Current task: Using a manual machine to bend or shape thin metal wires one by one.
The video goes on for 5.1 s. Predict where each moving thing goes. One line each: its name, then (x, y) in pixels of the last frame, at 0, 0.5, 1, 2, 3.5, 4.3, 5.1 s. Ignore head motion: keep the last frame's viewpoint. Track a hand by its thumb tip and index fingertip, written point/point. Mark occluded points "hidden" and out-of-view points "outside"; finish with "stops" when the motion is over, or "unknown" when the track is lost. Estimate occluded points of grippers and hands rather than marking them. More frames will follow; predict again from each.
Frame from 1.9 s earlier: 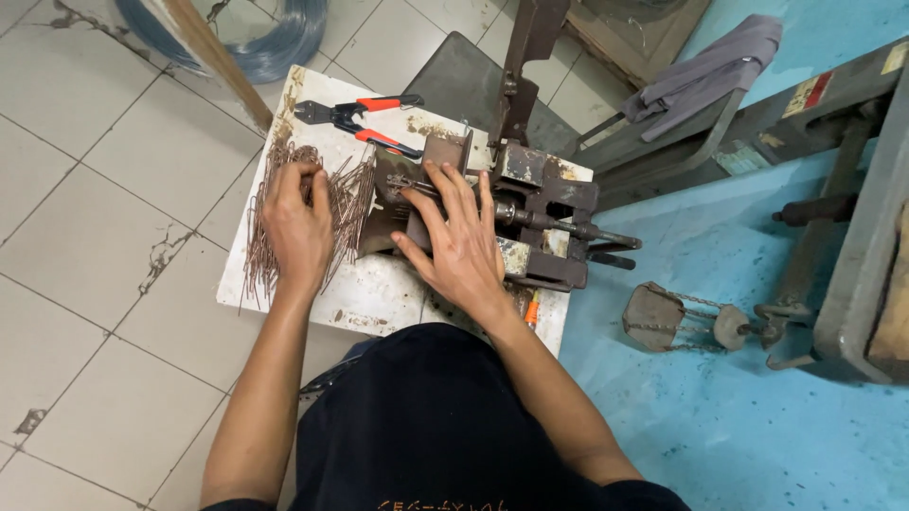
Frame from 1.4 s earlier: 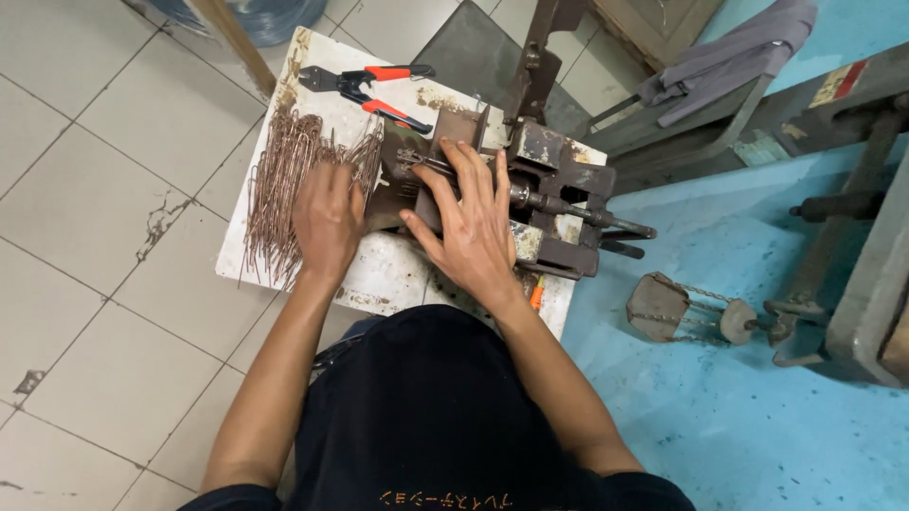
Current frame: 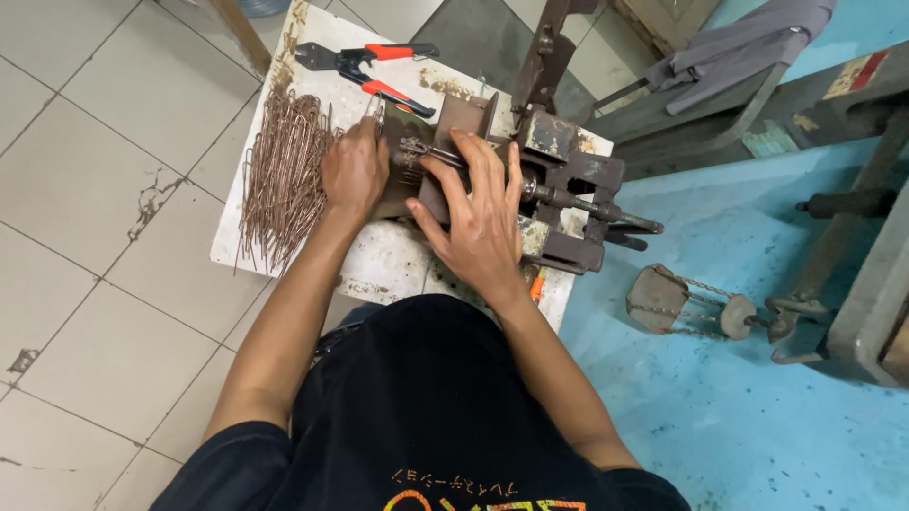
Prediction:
thin copper-colored wire: hidden hidden (358, 55) (495, 159) (461, 165) (455, 165) (453, 164)
left hand: (378, 139)/(375, 127) (377, 116)/(356, 121) (362, 62)/(361, 65) (502, 172)/(479, 161) (409, 167)/(418, 163) (413, 169)/(422, 165) (402, 169)/(412, 155)
right hand: (405, 200)/(422, 163) (410, 197)/(425, 161) (408, 193)/(423, 158) (522, 185)/(508, 163) (511, 177)/(503, 176) (494, 185)/(487, 180) (496, 188)/(492, 184)

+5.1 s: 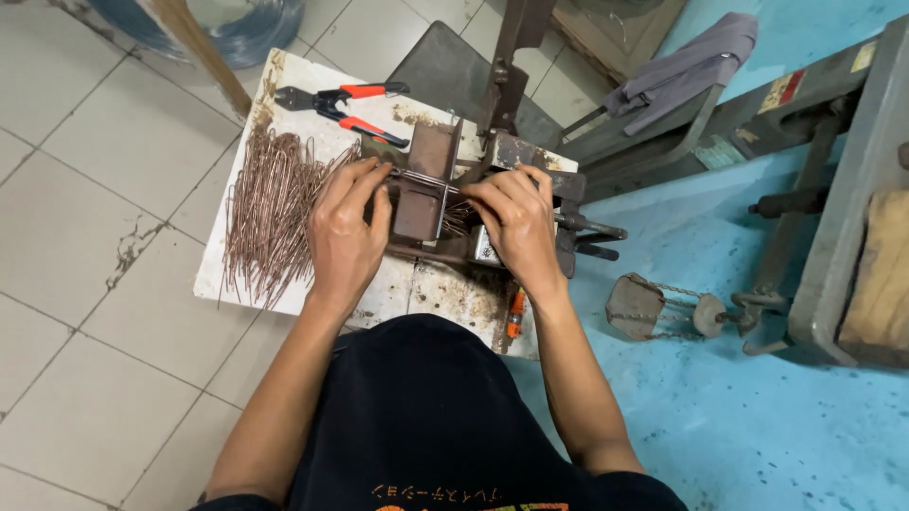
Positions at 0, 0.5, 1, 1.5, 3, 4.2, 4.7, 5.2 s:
metal hand crank with shaft: (608, 233) (608, 233) (608, 233) (608, 233) (613, 237) (593, 223) stops
thin copper-colored wire: (428, 180) (430, 180) (436, 183) (456, 193) (452, 187) (408, 176) stops
left hand: (380, 188)/(389, 175) (399, 199)/(416, 170) (393, 204)/(418, 178) (417, 220)/(436, 192) (434, 215)/(438, 185) (425, 218)/(454, 180) (436, 217)/(456, 181) (449, 225)/(458, 181)
right hand: (469, 200)/(465, 196) (469, 195)/(467, 191) (464, 194)/(463, 194) (489, 217)/(497, 185) (464, 230)/(474, 189) (618, 216)/(611, 217) stops

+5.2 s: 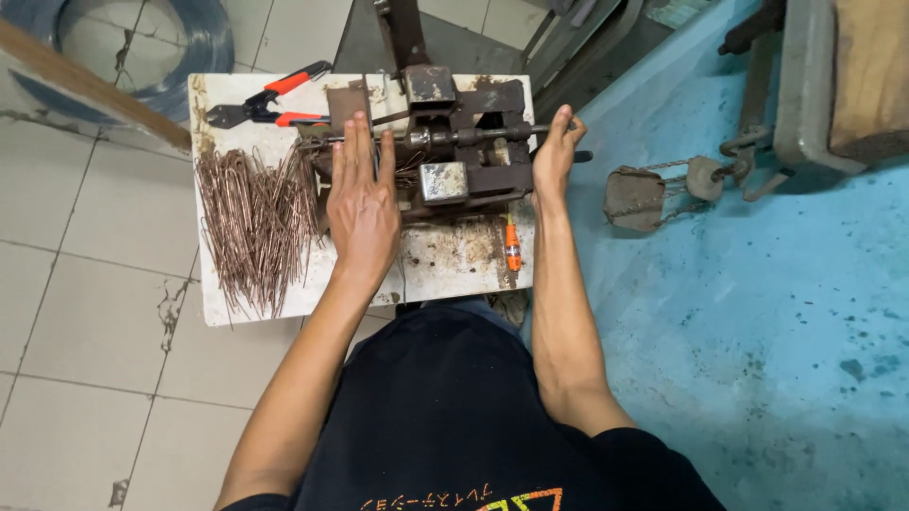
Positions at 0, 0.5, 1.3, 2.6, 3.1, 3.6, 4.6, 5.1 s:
metal hand crank with shaft: (557, 129) (548, 131) (553, 131) (585, 136) (581, 97) (574, 105) (581, 92) (585, 100)
hinged clamp lever with black handle: (401, 20) (401, 20) (401, 20) (401, 20) (401, 20) outside (447, 149) (450, 163)
left hand: (389, 175)/(387, 130) (371, 175)/(387, 133) (367, 174)/(366, 119) (361, 184)/(368, 117) (371, 183)/(370, 116) outside (508, 217)/(490, 231) (509, 234)/(486, 245)
right hand: (567, 107)/(565, 115) (555, 111)/(555, 120) (564, 141)/(560, 141) (578, 130)/(575, 149) (564, 87)/(566, 99) (554, 106)/(556, 119) (561, 93)/(564, 113) (664, 98)/(670, 15)

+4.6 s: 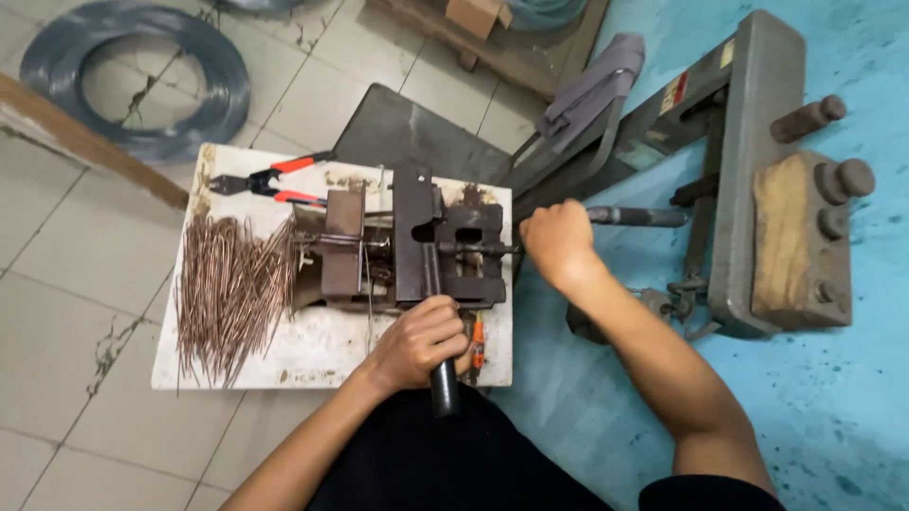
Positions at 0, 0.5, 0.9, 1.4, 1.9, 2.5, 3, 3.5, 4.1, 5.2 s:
metal hand crank with shaft: (554, 227) (553, 239) (537, 211) (523, 271) (547, 272) (529, 254) (528, 289) (551, 222) (530, 282) (546, 268)
left hand: (475, 341)/(457, 351) (474, 357)/(452, 363) (459, 364)/(457, 362) (470, 355)/(456, 358) (474, 364)/(453, 366) (463, 364)/(450, 362) (471, 362)/(453, 364) (476, 367)/(457, 365) (469, 369)/(452, 363) (447, 364)/(459, 367)
right hand: (536, 227)/(538, 242) (619, 258)/(626, 198) (572, 159)/(574, 147) (512, 331)/(521, 323) (619, 318)/(618, 305) (520, 210)/(516, 208) (532, 374)/(533, 368) (596, 165)/(593, 151) (516, 340)/(522, 340) (614, 317)/(620, 305)

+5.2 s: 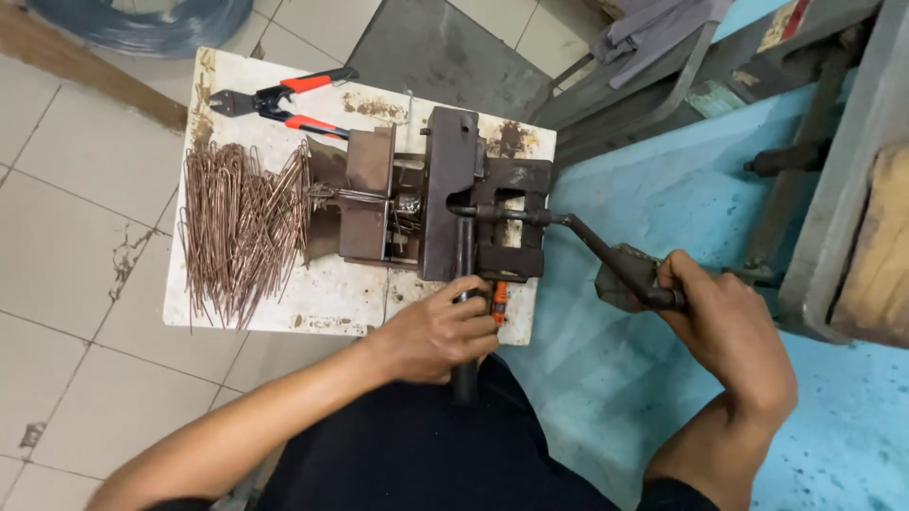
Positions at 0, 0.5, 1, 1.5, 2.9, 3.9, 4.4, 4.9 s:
metal hand crank with shaft: (594, 243) (592, 247) (607, 179) (565, 221) (563, 254) (575, 179) (561, 211) (575, 256)
left hand: (469, 340)/(483, 345) (491, 384)/(474, 379) (500, 395)/(486, 376) (494, 390)/(480, 372) (486, 397)/(468, 382) (494, 392)/(476, 377) (505, 384)/(483, 375) (504, 372)/(481, 365)
right hand: (663, 308)/(675, 299) (672, 305)/(673, 288) (656, 123)/(678, 118) (537, 253)/(540, 252) (551, 332)/(550, 296) (592, 114)/(595, 90) (535, 242)/(536, 246) (584, 347)/(589, 340)

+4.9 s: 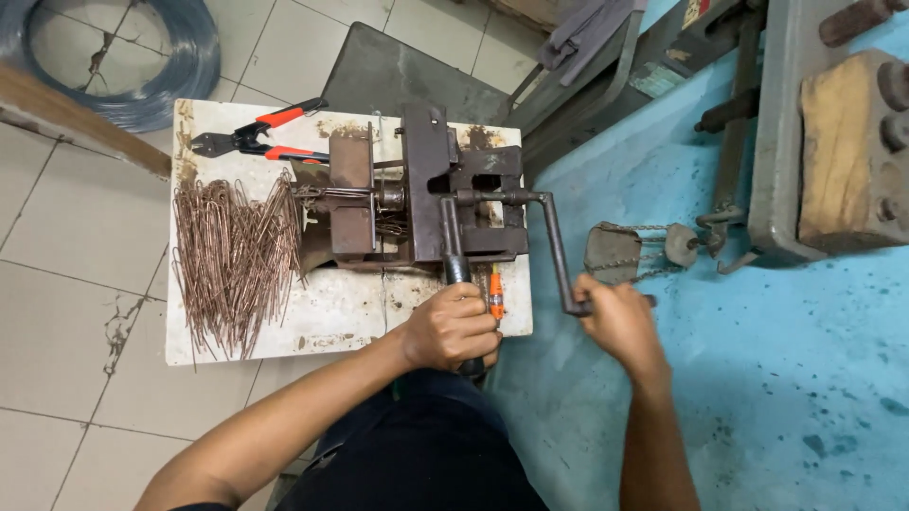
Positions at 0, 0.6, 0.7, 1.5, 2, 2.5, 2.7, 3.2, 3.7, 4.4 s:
metal hand crank with shaft: (554, 234) (575, 187) (575, 174) (528, 204) (530, 205) (537, 201) (538, 199) (536, 200) (536, 200) (560, 198)
hinged clamp lever with black handle: (447, 230) (450, 229) (448, 229) (448, 237) (461, 210) (469, 134) (467, 87) (435, 33) (421, 11) outside
left hand: (504, 341)/(481, 342) (506, 343)/(488, 344) (510, 350)/(484, 344) (483, 331)/(475, 328) (482, 293)/(484, 271) (500, 171)/(464, 106) (499, 112)/(470, 41) (465, 64)/(460, 67) (450, 32)/(445, 31) (381, 186)/(415, 170)
right hand: (580, 319)/(583, 311) (649, 172)/(668, 159) (665, 143)/(663, 124) (505, 181)/(505, 166) (532, 227)/(533, 213) (543, 186)/(530, 193) (538, 188)/(530, 194) (541, 179)/(532, 189) (545, 184)/(535, 193) (580, 180)/(560, 191)

